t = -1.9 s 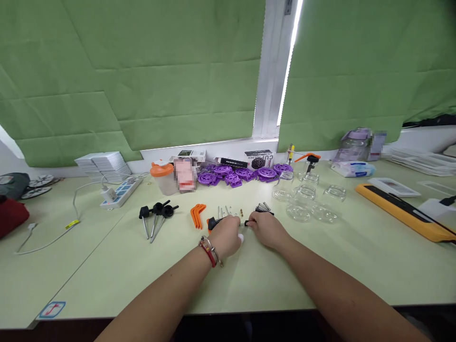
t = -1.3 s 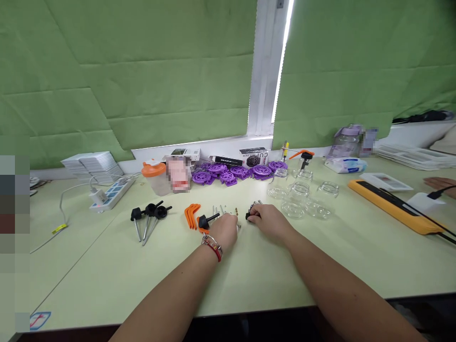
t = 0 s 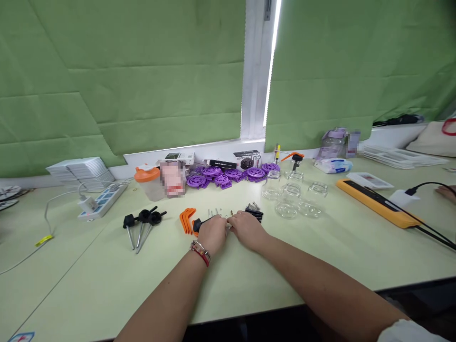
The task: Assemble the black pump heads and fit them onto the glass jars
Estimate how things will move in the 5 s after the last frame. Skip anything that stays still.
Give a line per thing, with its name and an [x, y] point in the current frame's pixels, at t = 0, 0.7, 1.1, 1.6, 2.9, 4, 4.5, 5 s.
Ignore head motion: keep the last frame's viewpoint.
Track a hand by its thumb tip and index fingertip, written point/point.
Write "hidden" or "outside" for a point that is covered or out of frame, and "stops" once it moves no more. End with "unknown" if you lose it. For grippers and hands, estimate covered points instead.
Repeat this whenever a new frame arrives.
black pump head with metal stem: [197, 225] [197, 225] [197, 225] [197, 225] [205, 224] [221, 240] [208, 245] [180, 204]
orange pump lever: [196, 235] [196, 235] [196, 235] [196, 235] [209, 241] [204, 249] [186, 254] [181, 219]
small silver metal insert: [229, 225] hidden hidden [251, 204] hidden hidden hidden hidden
thin metal pin: hidden hidden hidden hidden hidden [226, 241] [214, 219] hidden
left hand: [222, 228]/[224, 232] [251, 241]/[250, 238] [251, 239]/[250, 236] [251, 240]/[250, 236] [202, 230]/[199, 227] [219, 246]/[227, 237] [210, 252]/[217, 244] [188, 209]/[185, 206]
right hand: [232, 227]/[231, 230] [248, 202]/[241, 198] [248, 204]/[244, 200] [250, 201]/[247, 196] [244, 206]/[242, 204] [221, 228]/[227, 231] [215, 212]/[214, 210] [205, 223]/[204, 226]

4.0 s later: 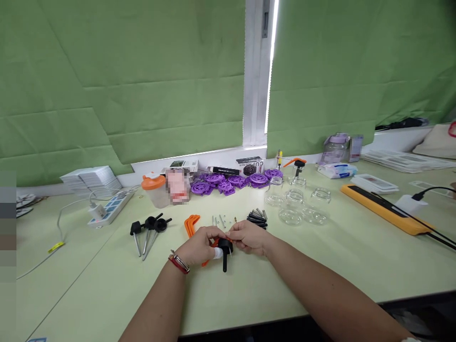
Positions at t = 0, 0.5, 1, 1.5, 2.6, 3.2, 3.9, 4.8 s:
black pump head with metal stem: [225, 246] [215, 251] [188, 211] [202, 215] [248, 231] [199, 232] [152, 238] [167, 229]
orange pump lever: [209, 255] [193, 260] [188, 225] [194, 225] stops
thin metal pin: [230, 248] [218, 225] hidden hidden [215, 224] stops
left hand: [223, 253]/[232, 243] [215, 259]/[222, 250] [193, 215]/[190, 212] [205, 222]/[204, 211] [183, 221]/[186, 223] [206, 222]/[204, 210] [159, 227]/[150, 243] [165, 217]/[162, 230]
right hand: [225, 235]/[231, 237] [219, 219]/[219, 216] [210, 229]/[209, 232] [208, 211]/[206, 217] [259, 231]/[251, 223] [208, 230]/[202, 223] [231, 234]/[226, 222] [246, 227]/[243, 224]

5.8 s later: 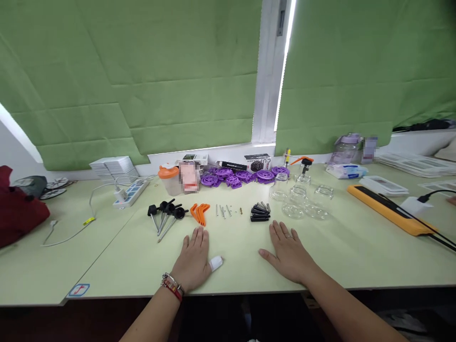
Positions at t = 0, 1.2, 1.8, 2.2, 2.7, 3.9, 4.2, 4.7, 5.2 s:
black pump head with metal stem: [179, 213] [179, 213] [182, 212] [177, 214] [182, 208] [213, 212] stops
left hand: [217, 257]/[208, 232] [194, 234]/[189, 218] [185, 213]/[184, 211] [176, 224]/[173, 225] [181, 224]/[177, 225] [222, 210]/[220, 210] [221, 209]/[217, 212] stops

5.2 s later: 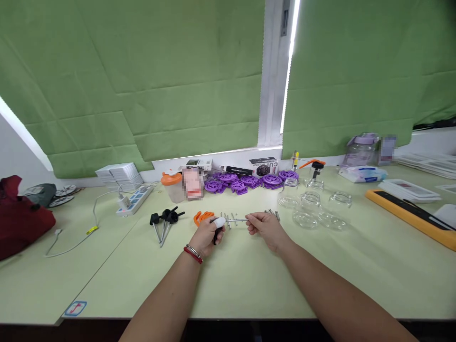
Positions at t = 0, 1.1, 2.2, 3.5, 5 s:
right hand: [247, 217]/[246, 218] [249, 220]/[251, 219] [249, 220]/[250, 223] [250, 216]/[252, 223] [250, 215]/[254, 230]

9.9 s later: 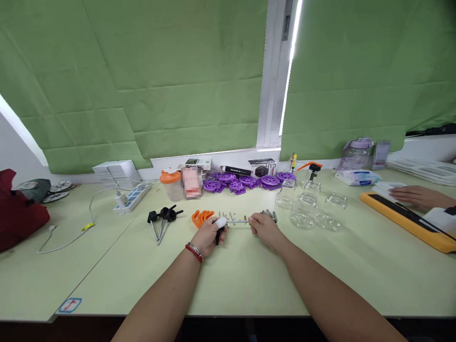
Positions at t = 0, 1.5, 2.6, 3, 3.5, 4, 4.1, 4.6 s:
black pump head with metal stem: [217, 222] [217, 222] [219, 222] [218, 222] [176, 214] [180, 222] [178, 221] [179, 226]
left hand: [227, 219]/[225, 224] [228, 220]/[226, 225] [232, 224]/[229, 224] [228, 222]/[226, 217] [183, 210]/[181, 213] [185, 216]/[179, 219] [181, 214]/[175, 219] [170, 225]/[168, 224]
right hand: [249, 218]/[254, 229] [250, 218]/[253, 229] [251, 214]/[254, 226] [253, 211]/[252, 224] [251, 214]/[249, 224] [250, 214]/[248, 225] [251, 214]/[250, 225] [255, 214]/[252, 216]

